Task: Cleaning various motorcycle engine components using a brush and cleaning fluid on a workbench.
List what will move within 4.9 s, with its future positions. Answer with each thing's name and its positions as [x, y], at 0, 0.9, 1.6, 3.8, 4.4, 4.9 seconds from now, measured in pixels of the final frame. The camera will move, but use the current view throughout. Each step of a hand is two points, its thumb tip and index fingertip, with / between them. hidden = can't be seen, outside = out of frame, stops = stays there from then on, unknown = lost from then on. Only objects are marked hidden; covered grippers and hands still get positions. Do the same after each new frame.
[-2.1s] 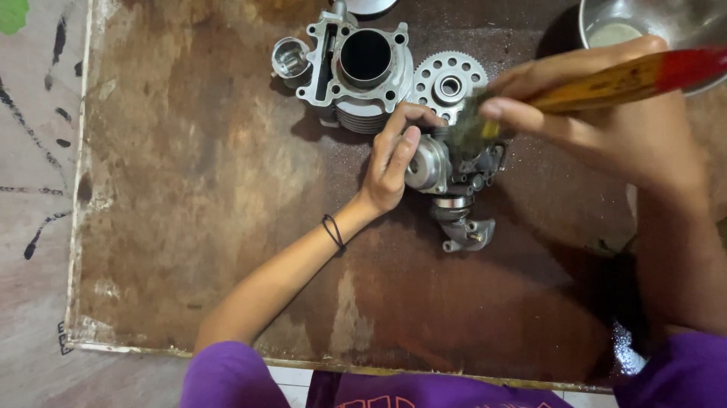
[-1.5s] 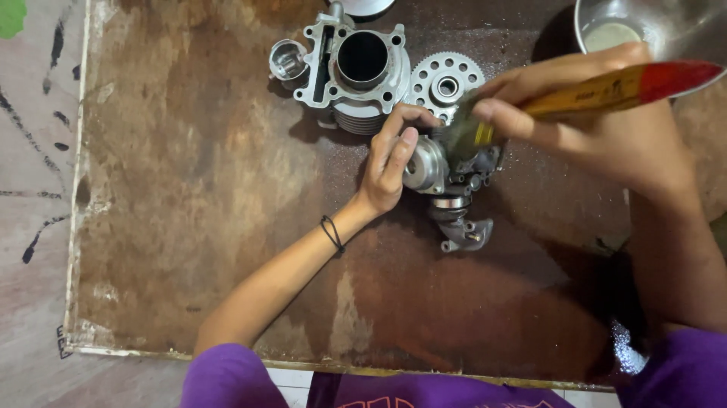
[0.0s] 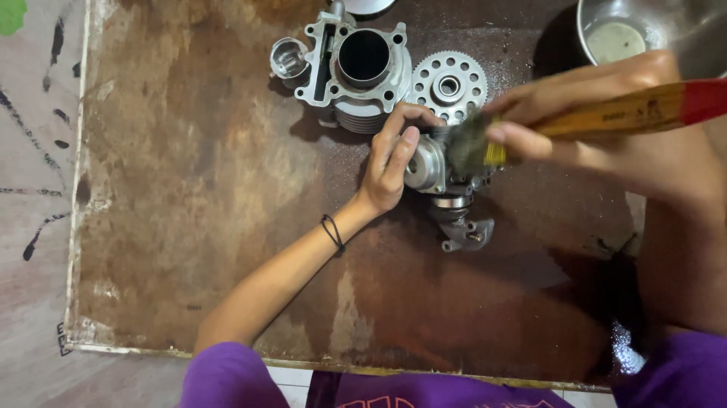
wooden paintbrush with red tip: [591, 120] [607, 137] [580, 161] hidden hidden [601, 133]
right hand: [499, 137]/[501, 121] [517, 161]/[525, 144] [508, 175]/[515, 150] unknown

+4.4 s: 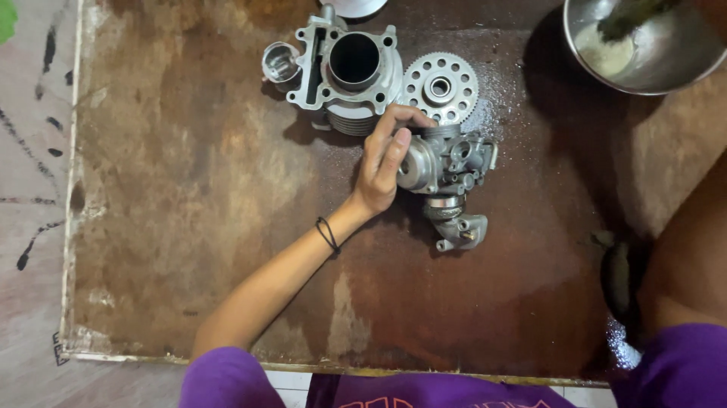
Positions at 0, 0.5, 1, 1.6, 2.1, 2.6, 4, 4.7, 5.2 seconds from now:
wooden paintbrush with red tip: hidden [596, 129] [560, 62] [557, 80] [568, 68] [570, 62] [576, 64] [558, 60] [575, 63]

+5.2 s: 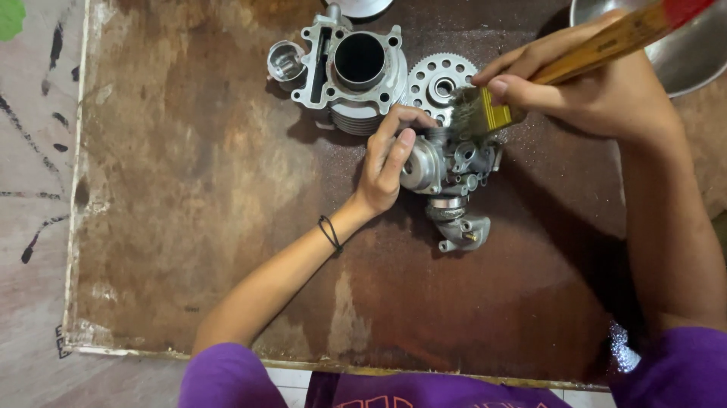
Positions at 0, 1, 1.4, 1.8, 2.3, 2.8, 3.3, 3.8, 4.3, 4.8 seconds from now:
wooden paintbrush with red tip: [574, 63] [554, 68] [520, 46] [527, 45] [506, 75] [535, 76] [507, 62] [486, 46] [482, 50] [500, 50]
left hand: [407, 137]/[427, 127] [408, 136]/[422, 126] [408, 135]/[419, 102] [409, 137]/[428, 110] [411, 135]/[431, 102] [409, 136]/[428, 106] [409, 135]/[423, 102] [410, 136]/[417, 87] stops
right hand: [489, 87]/[500, 82] [485, 86]/[490, 87] [481, 42]/[482, 66] [492, 42]/[497, 70] [452, 85]/[469, 89] [469, 104]/[482, 96] [457, 108]/[455, 90] [464, 66]/[462, 71] [460, 73]/[461, 69] [472, 69]/[472, 62]

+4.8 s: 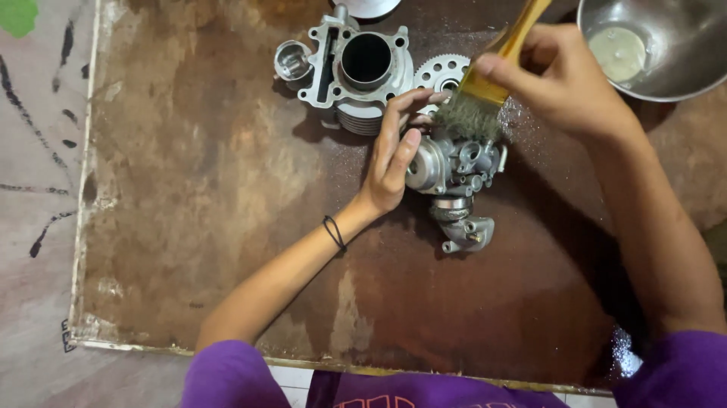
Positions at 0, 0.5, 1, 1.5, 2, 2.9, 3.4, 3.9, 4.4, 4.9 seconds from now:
wooden paintbrush with red tip: [508, 51] [528, 71] [517, 76] [518, 74] [530, 95] [513, 98] [534, 84] [530, 96] [556, 75] [556, 80]
left hand: [415, 133]/[424, 91] [415, 137]/[424, 95] [414, 137]/[425, 95] [416, 136]/[427, 96] [417, 134]/[430, 96] [416, 137]/[428, 97] [416, 137]/[430, 95] [415, 138]/[429, 98] [414, 138]/[436, 107] [449, 127]/[464, 77]
right hand: [480, 69]/[479, 63] [478, 117]/[479, 100] [476, 113]/[475, 100] [477, 108]/[476, 95] [481, 132]/[476, 113] [478, 131]/[476, 100] [488, 132]/[485, 104] [492, 135]/[490, 107] [506, 128]/[500, 103] [519, 146]/[521, 121]

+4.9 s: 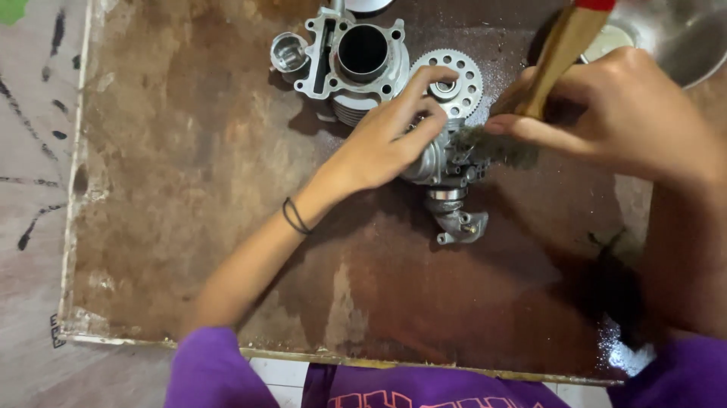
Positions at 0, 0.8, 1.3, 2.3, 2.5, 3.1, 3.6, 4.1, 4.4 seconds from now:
wooden paintbrush with red tip: [548, 70] [522, 274] [536, 261] [560, 275] [526, 266] [547, 244] [555, 237] [563, 235] [548, 233]
metal carburetor with intake elbow: [446, 170] [451, 180] [436, 180] [441, 167] [444, 167] [441, 169] [438, 170] stops
left hand: [443, 116]/[457, 67] [486, 103]/[477, 95] [453, 152]/[440, 131] [425, 173]/[408, 138] [431, 180]/[415, 141] [434, 189]/[431, 128] [433, 191]/[431, 131] [433, 190]/[428, 130] [435, 194]/[423, 131]
right hand: [512, 136]/[514, 112] [475, 256]/[467, 228] [482, 249]/[475, 223] [515, 229]/[523, 209] [482, 226]/[484, 206] [492, 213]/[494, 184] [491, 206]/[489, 169] [499, 206]/[500, 178] [487, 201]/[492, 170]

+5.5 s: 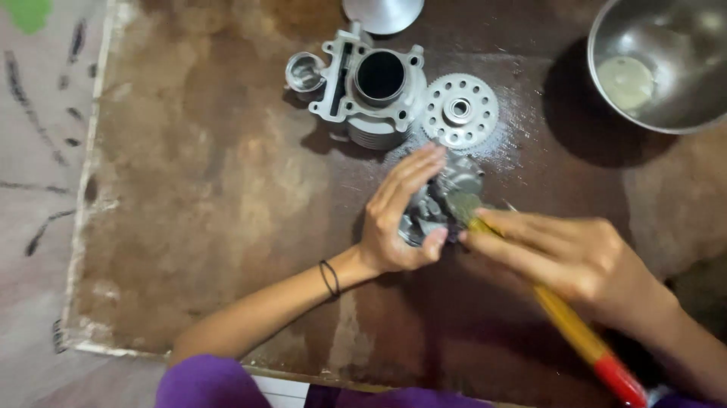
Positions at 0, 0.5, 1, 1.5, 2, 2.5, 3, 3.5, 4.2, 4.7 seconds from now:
wooden paintbrush with red tip: [548, 300] [550, 267] [549, 250] [567, 248] [534, 252] [522, 190] [540, 186] [564, 184] [562, 183] [548, 192]
metal carburetor with intake elbow: [443, 198] [444, 197] [437, 192] [437, 195] [430, 178] stops
left hand: [440, 220]/[432, 156] [442, 222]/[431, 158] [441, 220]/[433, 159] [440, 219]/[429, 156] [425, 200]/[410, 137] stops
right hand: [503, 255]/[475, 229] [524, 258]/[464, 221] [501, 239]/[471, 217] [526, 240]/[481, 218] [491, 228]/[459, 207] [473, 165]/[481, 139] [475, 186]/[476, 159] [496, 198]/[486, 169] [481, 193]/[474, 154] [486, 222]/[476, 151]

